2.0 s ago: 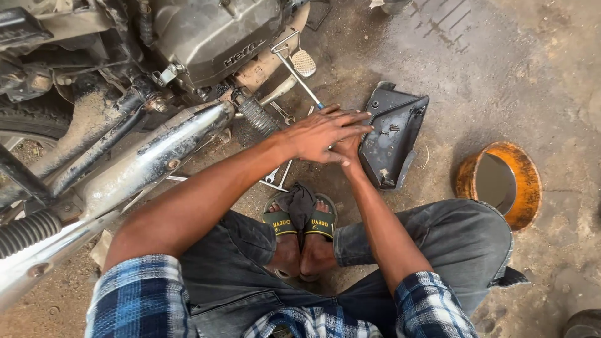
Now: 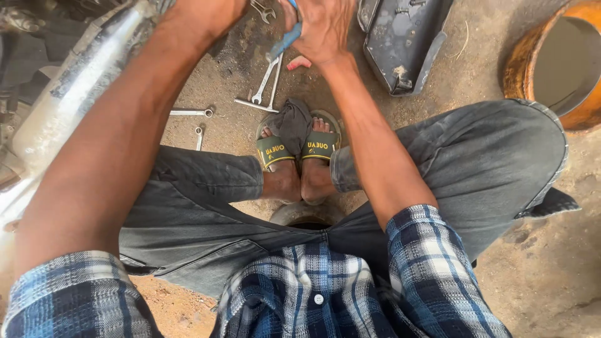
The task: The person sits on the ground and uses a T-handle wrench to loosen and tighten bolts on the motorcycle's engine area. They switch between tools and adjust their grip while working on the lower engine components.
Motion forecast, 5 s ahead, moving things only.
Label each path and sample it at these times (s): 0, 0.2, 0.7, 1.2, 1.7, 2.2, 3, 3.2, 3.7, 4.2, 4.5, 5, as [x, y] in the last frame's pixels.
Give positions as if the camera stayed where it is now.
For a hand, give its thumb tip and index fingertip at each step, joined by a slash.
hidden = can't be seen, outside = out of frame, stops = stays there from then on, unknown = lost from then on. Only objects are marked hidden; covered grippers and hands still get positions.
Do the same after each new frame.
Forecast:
blue T-handle socket wrench: [291, 5] outside outside outside outside outside outside outside outside outside outside outside
right hand: [284, 10]/[290, 4] outside [289, 15]/outside [294, 8]/outside outside outside outside outside outside outside outside outside

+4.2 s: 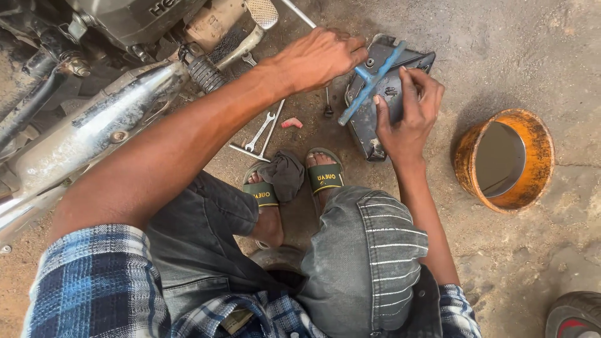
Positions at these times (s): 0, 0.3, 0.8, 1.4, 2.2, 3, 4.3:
blue T-handle socket wrench: [349, 60] [345, 65] [341, 65] [338, 60] [347, 68] [350, 53] [343, 48]
left hand: [340, 59]/[359, 49] [325, 85]/[357, 57] [328, 70]/[326, 70] [328, 72]/[325, 65] [349, 84]/[343, 78] [344, 60]/[341, 64] [327, 50]/[326, 52]
right hand: [380, 94]/[403, 69] [370, 93]/[385, 78] [390, 92]/[395, 100] [381, 98]/[378, 114] [351, 89]/[374, 79] [378, 77]/[378, 84] [409, 78]/[402, 96]

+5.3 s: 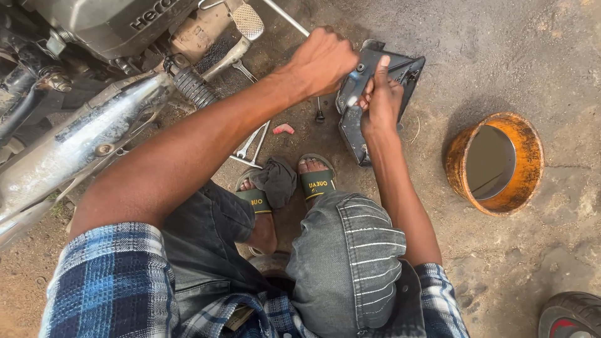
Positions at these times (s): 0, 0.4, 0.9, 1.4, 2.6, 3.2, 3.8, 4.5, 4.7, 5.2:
blue T-handle socket wrench: [332, 56] [337, 59] [334, 55] [336, 65] [331, 112] [299, 100] [303, 70] [300, 77] [298, 76] [300, 82]
left hand: [333, 72]/[335, 70] [328, 68]/[328, 66] [317, 61]/[317, 61] [314, 68]/[313, 67] [320, 111]/[330, 99] [293, 101]/[298, 91] [308, 78]/[301, 64] [281, 60]/[279, 64] [288, 71]/[299, 59] [364, 129]/[361, 105]
right hand: [379, 68]/[373, 95] [370, 90]/[375, 74] [384, 93]/[394, 94] [361, 82]/[363, 90] [358, 134]/[359, 126] [317, 143]/[316, 122] [317, 88]/[323, 74] [309, 98]/[314, 81] [310, 98]/[317, 81] [305, 124]/[308, 102]

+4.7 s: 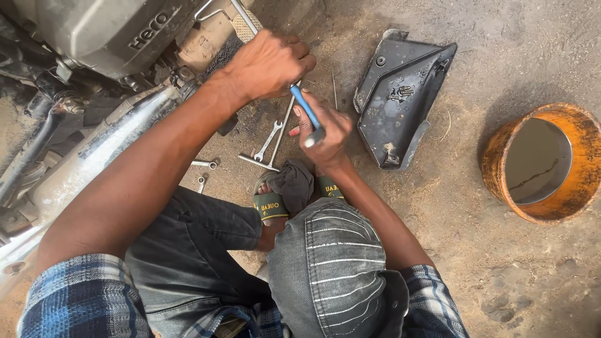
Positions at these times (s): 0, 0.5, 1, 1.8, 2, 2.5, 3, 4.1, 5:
blue T-handle socket wrench: [290, 83] [293, 88] [296, 88] [312, 93] [308, 88] [314, 85] [306, 86] [312, 86] [309, 79]
left hand: [283, 77]/[293, 64] [355, 136]/[355, 109] [363, 120]/[347, 106] [335, 85]/[329, 76] [335, 73]/[328, 65] [314, 173]/[340, 110] [325, 138]/[346, 118] [328, 153]/[361, 120] [363, 106]/[367, 101]
right hand: [300, 106]/[306, 88] [305, 129]/[309, 106] [310, 114]/[310, 124] [334, 134]/[340, 123] [316, 108]/[323, 87] [316, 107]/[329, 96] [311, 122]/[317, 97] [316, 118]/[326, 104] [333, 100]/[332, 86]

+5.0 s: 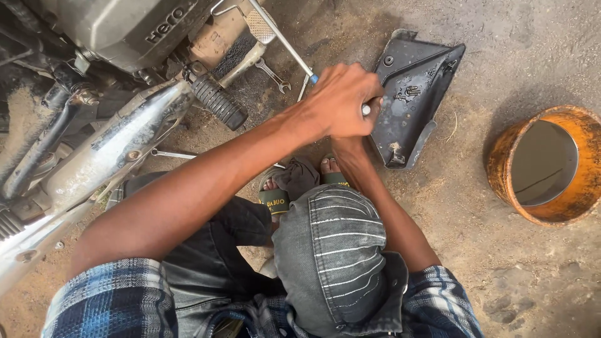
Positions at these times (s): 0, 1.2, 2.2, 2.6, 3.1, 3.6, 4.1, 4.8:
left hand: [366, 105]/[370, 100] [340, 161]/[367, 113] [369, 94]/[368, 84] [348, 147]/[375, 103] [346, 141]/[359, 124] [342, 121]/[362, 115] [357, 112]/[370, 97] [365, 102]/[368, 96]
right hand: [337, 98]/[335, 85] [319, 123]/[329, 99] [341, 89]/[342, 74] [323, 113]/[329, 89] [320, 108]/[331, 87] [344, 103]/[335, 91] [336, 91]/[336, 87] [331, 100]/[335, 106]

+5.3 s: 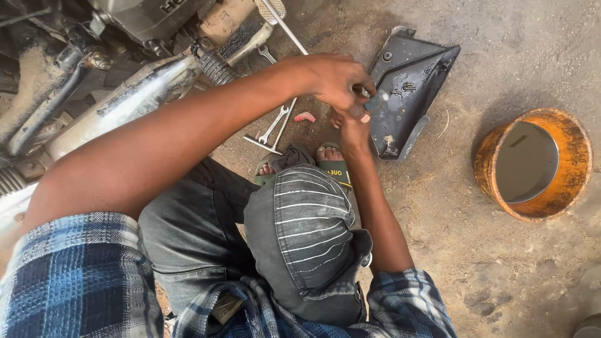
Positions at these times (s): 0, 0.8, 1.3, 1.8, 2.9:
blue T-handle socket wrench: [314, 63] [299, 27] [307, 33] [328, 24] [323, 42]
left hand: [355, 118]/[365, 85] [296, 79]/[315, 4] [343, 131]/[363, 53] [329, 75]/[346, 8] [384, 102]/[377, 74]
right hand: [337, 101]/[337, 110] [314, 54]/[324, 50] [319, 85]/[321, 55] [328, 55]/[334, 53] [340, 83]/[345, 61]

